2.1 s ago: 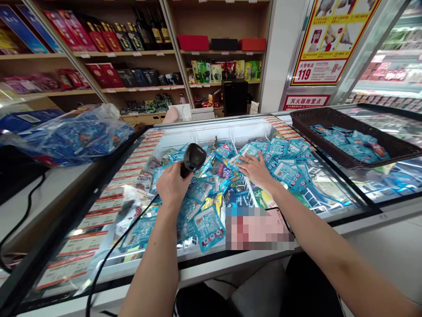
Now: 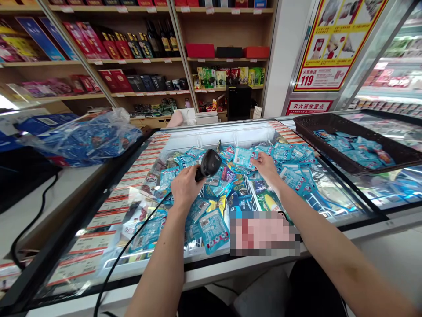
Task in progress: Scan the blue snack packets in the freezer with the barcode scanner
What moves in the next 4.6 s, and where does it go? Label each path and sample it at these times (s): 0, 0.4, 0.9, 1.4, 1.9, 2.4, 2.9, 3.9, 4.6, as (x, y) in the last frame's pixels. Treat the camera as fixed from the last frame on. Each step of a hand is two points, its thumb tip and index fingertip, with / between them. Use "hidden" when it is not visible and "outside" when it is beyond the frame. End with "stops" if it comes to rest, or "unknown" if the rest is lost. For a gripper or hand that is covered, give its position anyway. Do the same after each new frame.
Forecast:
black barcode scanner: (209, 165) (218, 169) (221, 171) (220, 170) (212, 166) (210, 166) (202, 163) (211, 166) (219, 170)
blue snack packet: (245, 158) (246, 156) (245, 158) (247, 156) (260, 155) stops
blue snack packet: hidden hidden hidden hidden hidden hidden (224, 171) (235, 165) (240, 159)
left hand: (204, 177)/(200, 167) (212, 181)/(210, 171) (214, 182)/(213, 172) (213, 182)/(211, 172) (207, 179)/(203, 168) (205, 178)/(201, 168) (199, 174)/(193, 166) (205, 179)/(201, 169) (212, 182)/(210, 172)
right hand: (250, 158)/(252, 159) (251, 161)/(252, 157) (249, 162)/(251, 158) (252, 160)/(254, 151) (266, 156)/(267, 150) (255, 164)/(255, 157) (229, 190)/(220, 174) (240, 168)/(241, 161) (249, 161)/(248, 156)

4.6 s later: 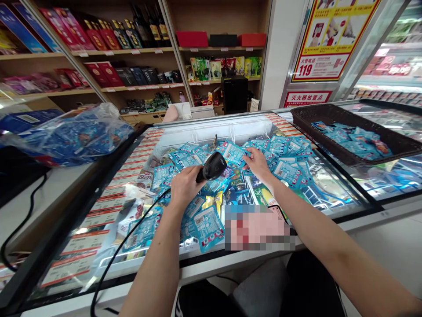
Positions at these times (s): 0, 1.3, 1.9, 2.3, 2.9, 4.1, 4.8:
black barcode scanner: (213, 166) (214, 166) (214, 167) (215, 166) (187, 165) (142, 186) (188, 163)
blue snack packet: (233, 154) (245, 154) (247, 152) (247, 154) (247, 154) (247, 154) hidden
blue snack packet: (208, 228) (208, 228) (208, 228) (208, 228) (208, 228) (200, 198) (227, 179)
left hand: (205, 179)/(203, 168) (205, 179)/(205, 169) (205, 180)/(205, 169) (206, 178)/(206, 168) (178, 179)/(175, 167) (137, 204)/(129, 196) (184, 176)/(179, 167)
right hand: (243, 156)/(243, 151) (252, 152)/(250, 146) (236, 170)/(235, 158) (243, 164)/(241, 154) (211, 211)/(198, 196) (187, 209)/(176, 199) (234, 157)/(231, 152)

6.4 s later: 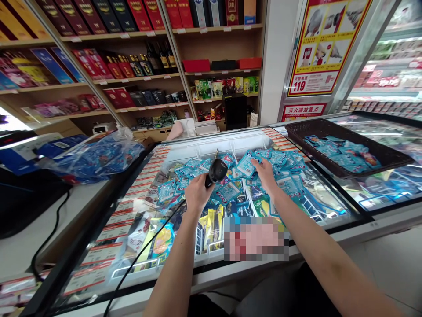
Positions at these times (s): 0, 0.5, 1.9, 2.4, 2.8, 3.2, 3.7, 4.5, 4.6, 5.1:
black barcode scanner: (217, 172) (220, 176) (224, 178) (216, 175) (213, 175) (211, 175) (212, 175) (219, 176) (221, 177) (225, 180)
blue snack packet: (247, 166) (243, 163) (242, 165) (256, 161) (252, 167) (253, 167) (253, 167) hidden hidden hidden
blue snack packet: hidden hidden hidden hidden (235, 177) (235, 177) (236, 176) (240, 172) stops
left hand: (212, 184)/(210, 176) (215, 187)/(212, 178) (217, 189)/(216, 180) (210, 186)/(208, 178) (209, 186)/(205, 177) (208, 186)/(203, 179) (208, 186)/(203, 179) (214, 188)/(210, 179) (216, 188)/(212, 180) (219, 192)/(217, 182)
right hand: (253, 162)/(253, 161) (249, 166)/(253, 160) (245, 171)/(249, 170) (262, 165)/(268, 159) (250, 171)/(251, 165) (235, 192)/(228, 183) (236, 199)/(232, 182) (243, 176)/(245, 163) stops

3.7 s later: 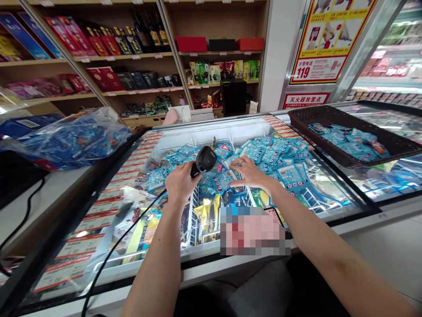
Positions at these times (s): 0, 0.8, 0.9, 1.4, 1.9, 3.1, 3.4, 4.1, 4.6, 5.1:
black barcode scanner: (205, 160) (214, 161) (216, 163) (221, 166) (221, 166) (210, 161) (207, 161) (198, 153) (199, 160) (204, 161)
blue snack packet: (233, 163) (237, 159) (238, 158) (239, 157) (238, 157) (249, 152) (250, 154) (251, 153) (251, 153) hidden
blue snack packet: hidden hidden hidden hidden hidden hidden hidden (209, 176) (220, 177) (234, 160)
left hand: (201, 173)/(195, 165) (207, 174)/(203, 165) (210, 175)/(206, 166) (214, 179)/(211, 168) (215, 180)/(212, 169) (205, 175)/(200, 166) (203, 174)/(198, 165) (195, 167)/(189, 159) (195, 173)/(189, 165) (200, 175)/(194, 166)
right hand: (232, 187)/(228, 169) (241, 163)/(243, 149) (241, 163)/(243, 150) (240, 163)/(245, 151) (240, 163)/(245, 151) (251, 157)/(258, 143) (243, 162)/(243, 156) (226, 190)/(222, 186) (228, 189)/(223, 167) (241, 162)/(240, 154)

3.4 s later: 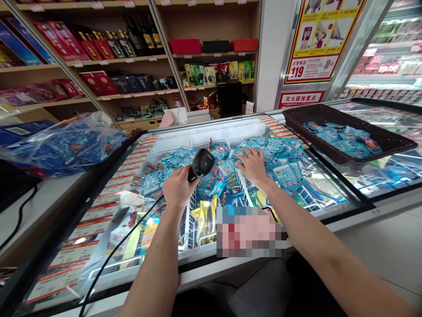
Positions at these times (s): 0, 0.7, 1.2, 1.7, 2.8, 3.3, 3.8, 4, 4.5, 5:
black barcode scanner: (202, 164) (192, 156) (193, 162) (198, 164) (211, 170) (211, 170) (211, 171) (211, 171) (207, 169) (182, 162)
blue snack packet: hidden (204, 179) (215, 179) (229, 162) (232, 157) (233, 157) (234, 157) stops
left hand: (198, 176)/(193, 168) (189, 170)/(183, 162) (189, 176)/(184, 168) (195, 178)/(189, 169) (203, 182)/(201, 172) (203, 183)/(201, 173) (203, 182)/(202, 174) (203, 182)/(202, 173) (200, 181)/(198, 172) (181, 174)/(174, 168)
right hand: (238, 163)/(237, 157) (221, 192)/(217, 188) (223, 190)/(218, 169) (236, 163)/(234, 155) (242, 158)/(240, 152) (241, 158)/(240, 152) (242, 159)/(240, 150) (244, 158)/(243, 149) (233, 169)/(232, 162) (223, 174)/(219, 168)

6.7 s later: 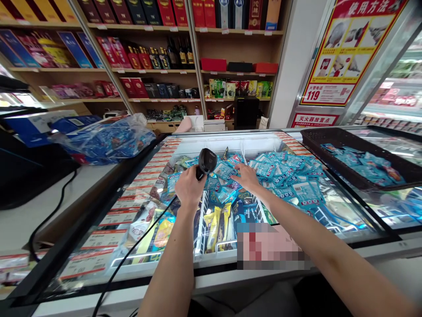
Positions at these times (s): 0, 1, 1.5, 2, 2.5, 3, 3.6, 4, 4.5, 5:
black barcode scanner: (206, 162) (221, 167) (232, 172) (233, 173) (217, 166) (213, 165) (221, 169) (222, 169) (226, 171) (231, 174)
blue snack packet: (233, 166) (256, 162) (254, 163) (254, 163) (271, 158) (272, 159) hidden hidden hidden hidden
blue snack packet: hidden hidden hidden hidden (230, 175) (230, 175) (234, 176) (237, 176) (248, 165) (251, 163)
left hand: (205, 174)/(199, 168) (218, 178)/(213, 170) (225, 183)/(223, 173) (225, 184)/(224, 174) (213, 177)/(208, 170) (211, 176)/(205, 170) (217, 179)/(213, 172) (219, 180)/(214, 172) (220, 182)/(217, 173) (225, 184)/(223, 174)
right hand: (232, 176)/(235, 168) (263, 163)/(262, 157) (262, 165)/(261, 158) (262, 165)/(262, 158) (278, 160)/(278, 152) (246, 182)/(240, 175) (242, 180)/(240, 174) (241, 183)/(241, 173) (253, 168)/(254, 159) (257, 166)/(258, 159)

